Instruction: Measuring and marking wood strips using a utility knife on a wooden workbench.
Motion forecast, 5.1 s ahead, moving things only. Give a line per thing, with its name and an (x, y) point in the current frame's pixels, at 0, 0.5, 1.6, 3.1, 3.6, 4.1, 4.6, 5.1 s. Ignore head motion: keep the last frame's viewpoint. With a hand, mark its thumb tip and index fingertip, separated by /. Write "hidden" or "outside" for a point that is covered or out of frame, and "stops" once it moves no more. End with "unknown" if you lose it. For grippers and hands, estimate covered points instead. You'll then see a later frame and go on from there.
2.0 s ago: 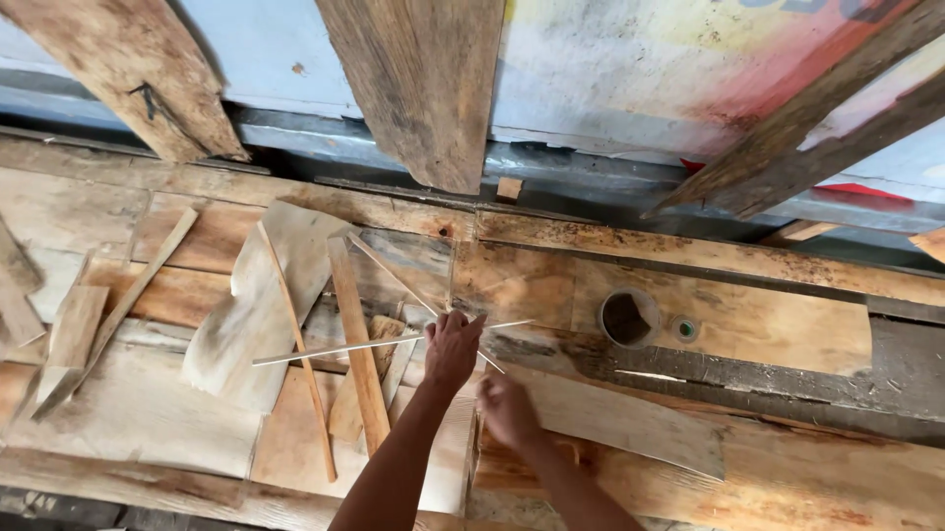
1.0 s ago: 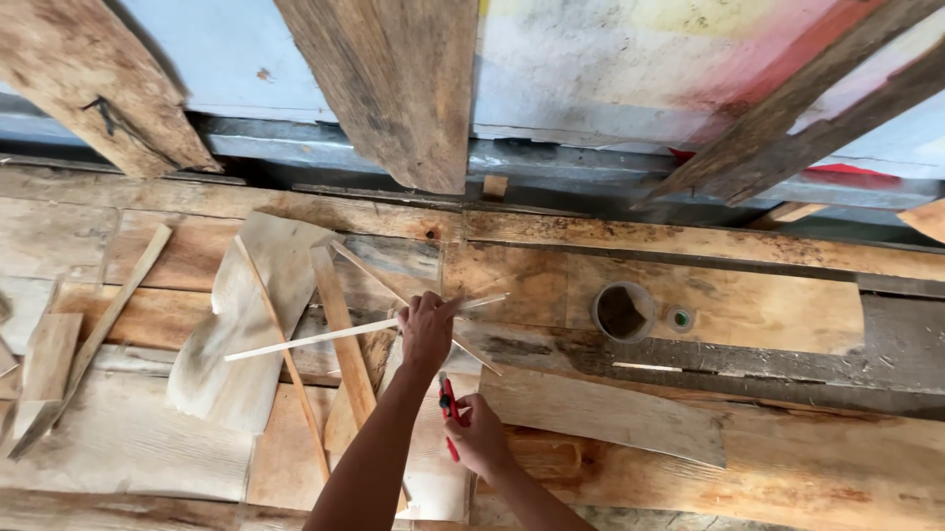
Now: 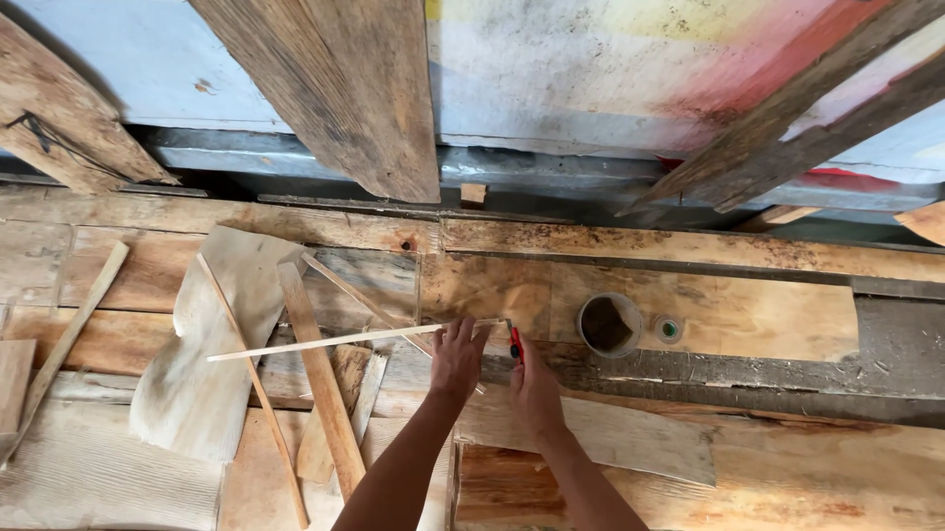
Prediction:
red utility knife: (518, 351) (506, 346) (504, 344) stops

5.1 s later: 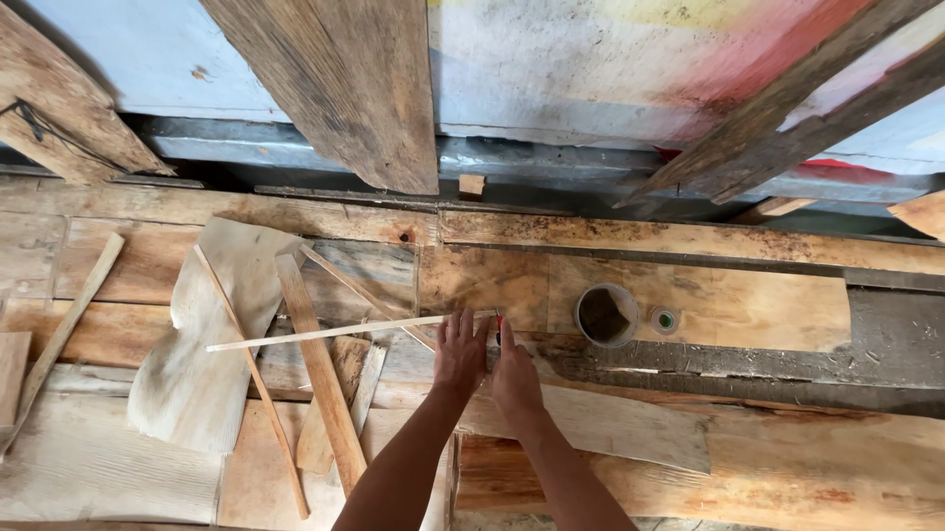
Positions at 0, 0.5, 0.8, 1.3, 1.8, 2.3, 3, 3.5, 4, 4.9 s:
thin pale wood strip: (353, 329) (356, 332) (353, 330) (353, 331) (355, 326) (360, 327) (361, 322) (378, 325) (517, 342) (633, 371)
red utility knife: (498, 335) (508, 337) (503, 334) (500, 334) (515, 371) (535, 369) stops
left hand: (483, 352)/(484, 313) (480, 347)/(485, 313) (479, 351)/(484, 315) (480, 351)/(485, 315) (466, 328)/(473, 306) (459, 321)/(462, 305) (468, 306)/(471, 292) (479, 309)/(491, 287) (533, 312)/(529, 298) (525, 318)/(529, 326)
right hand: (499, 361)/(509, 318) (508, 363)/(516, 320) (503, 358)/(514, 319) (502, 364)/(511, 322) (518, 387)/(526, 374) (505, 316)/(499, 301) (520, 262)/(525, 267) (549, 258)/(538, 259) (486, 384)/(484, 364) (619, 375)/(620, 356)

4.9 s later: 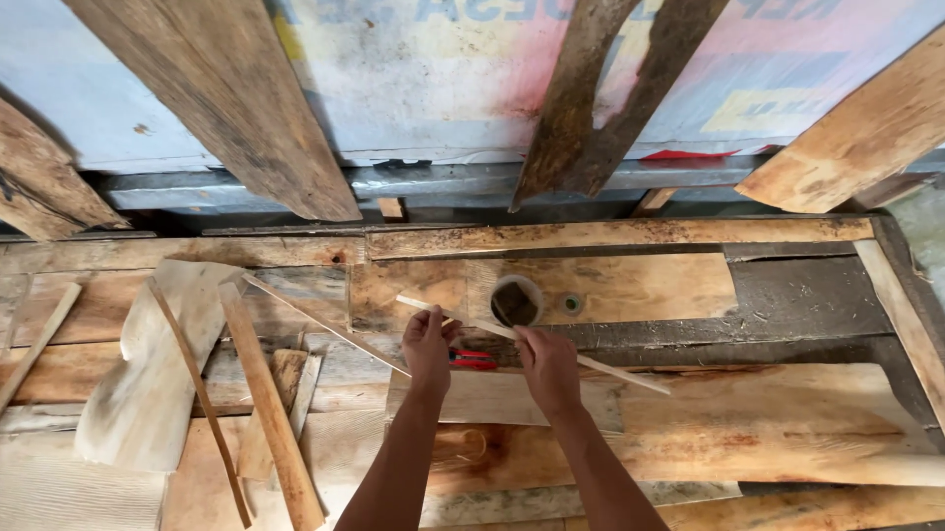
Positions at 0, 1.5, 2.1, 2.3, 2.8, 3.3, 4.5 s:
thin pale wood strip: (532, 342) (552, 251) stops
left hand: (436, 309)/(442, 316) (471, 272)/(465, 248) (476, 266)/(458, 240) (477, 259)/(458, 241) (474, 269)/(462, 241) (474, 274)/(471, 251) (474, 274)/(466, 252)
right hand: (518, 346)/(518, 330) (539, 252)/(539, 246) stops

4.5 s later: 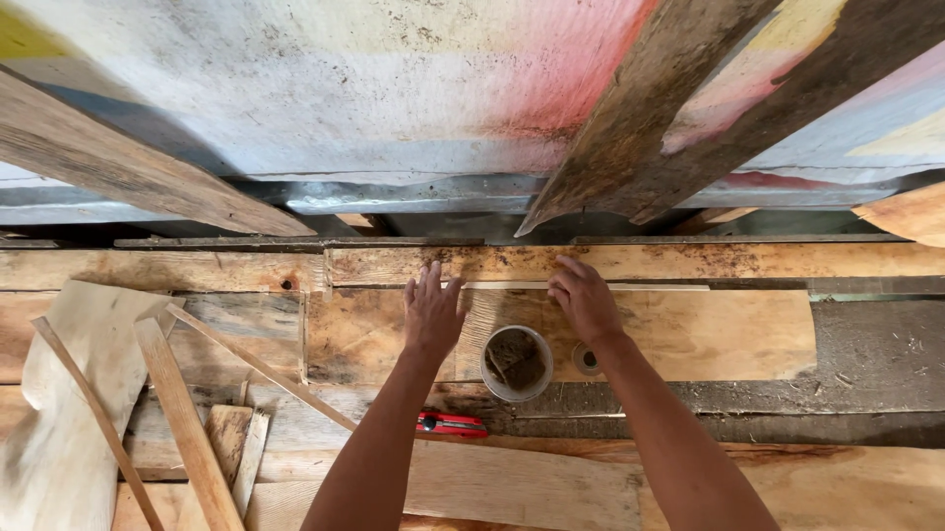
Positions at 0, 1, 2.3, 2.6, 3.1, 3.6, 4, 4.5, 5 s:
right hand: (550, 289)/(555, 285) (552, 282)/(552, 281) (548, 285)/(555, 283) (549, 285)/(555, 280) (549, 286)/(550, 273) (544, 290)/(545, 279) (544, 300)/(542, 280) (545, 308)/(534, 283) (538, 315)/(526, 283)

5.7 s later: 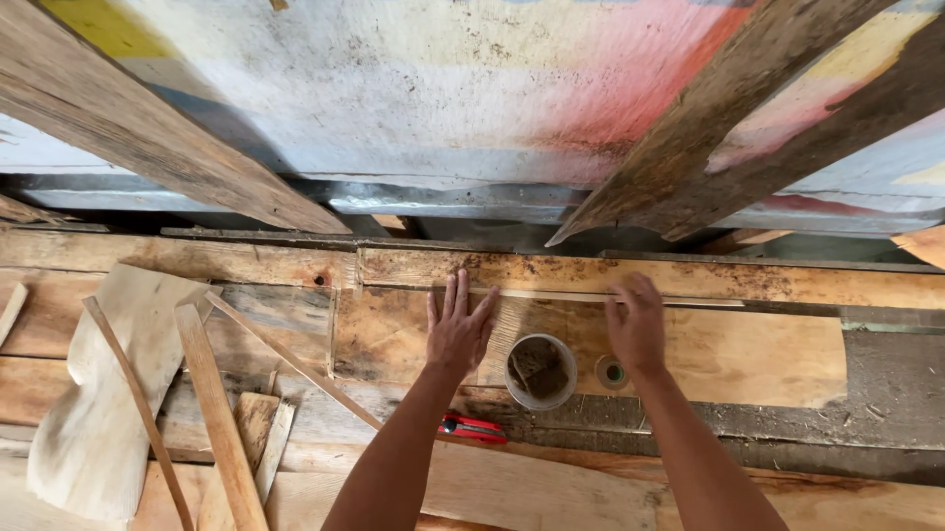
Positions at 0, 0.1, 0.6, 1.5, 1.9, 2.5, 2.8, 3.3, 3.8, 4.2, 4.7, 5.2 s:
thin pale wood strip: (594, 298) (597, 300) (588, 297) (582, 299) (570, 299) (553, 297) (554, 297) (559, 293) (561, 294) (555, 298) (555, 299) (556, 291)
left hand: (494, 318)/(497, 286) (495, 317)/(497, 285) (495, 318)/(497, 286) (495, 321)/(492, 286) (496, 323)/(491, 287) (496, 322)/(491, 286) (497, 322)/(493, 285) (501, 318)/(497, 279) (502, 315)/(499, 280) (470, 318)/(440, 286) (471, 320)/(445, 287) (468, 298)/(449, 283)
right hand: (607, 302)/(613, 285) (639, 300)/(661, 281) (684, 301)/(727, 293) (668, 305)/(715, 298) (655, 306)/(702, 298) (642, 305)/(685, 294) (645, 308)/(680, 297) (601, 296)/(610, 272) (564, 295)/(594, 257) (559, 299)/(587, 261) (561, 300)/(591, 262) (563, 292)/(595, 257)

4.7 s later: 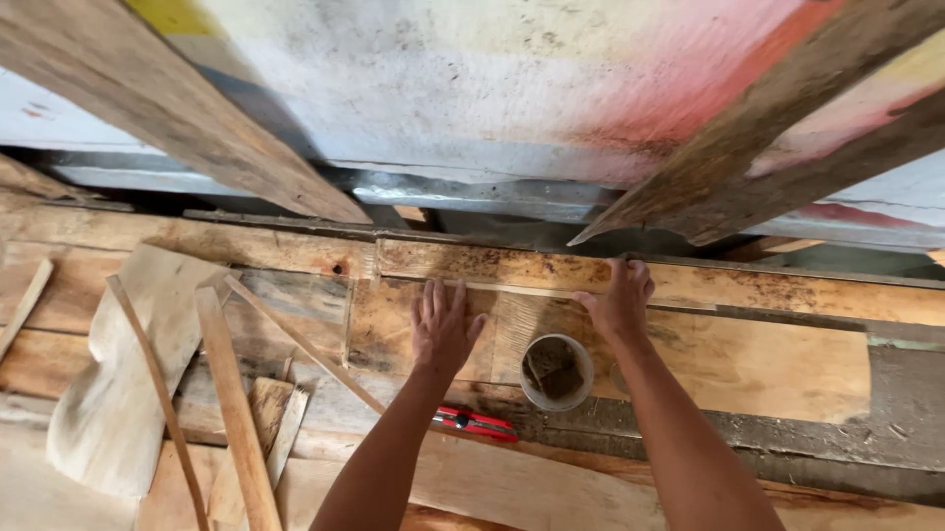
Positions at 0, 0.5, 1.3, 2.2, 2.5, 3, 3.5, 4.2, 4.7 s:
left hand: (483, 312)/(459, 277) (482, 290)/(462, 273) (491, 285)/(465, 270) (548, 276)/(548, 259) (546, 276)/(548, 261) (546, 283)/(543, 254) (539, 281)/(540, 259) (488, 310)/(474, 277) (486, 305)/(476, 274)
right hand: (576, 296)/(609, 259) (578, 288)/(613, 254) (642, 283)/(652, 278) (610, 285)/(635, 281) (611, 284)/(640, 281) (612, 289)/(640, 284) (615, 292)/(642, 287) (612, 293)/(641, 288) (613, 291)/(644, 280)

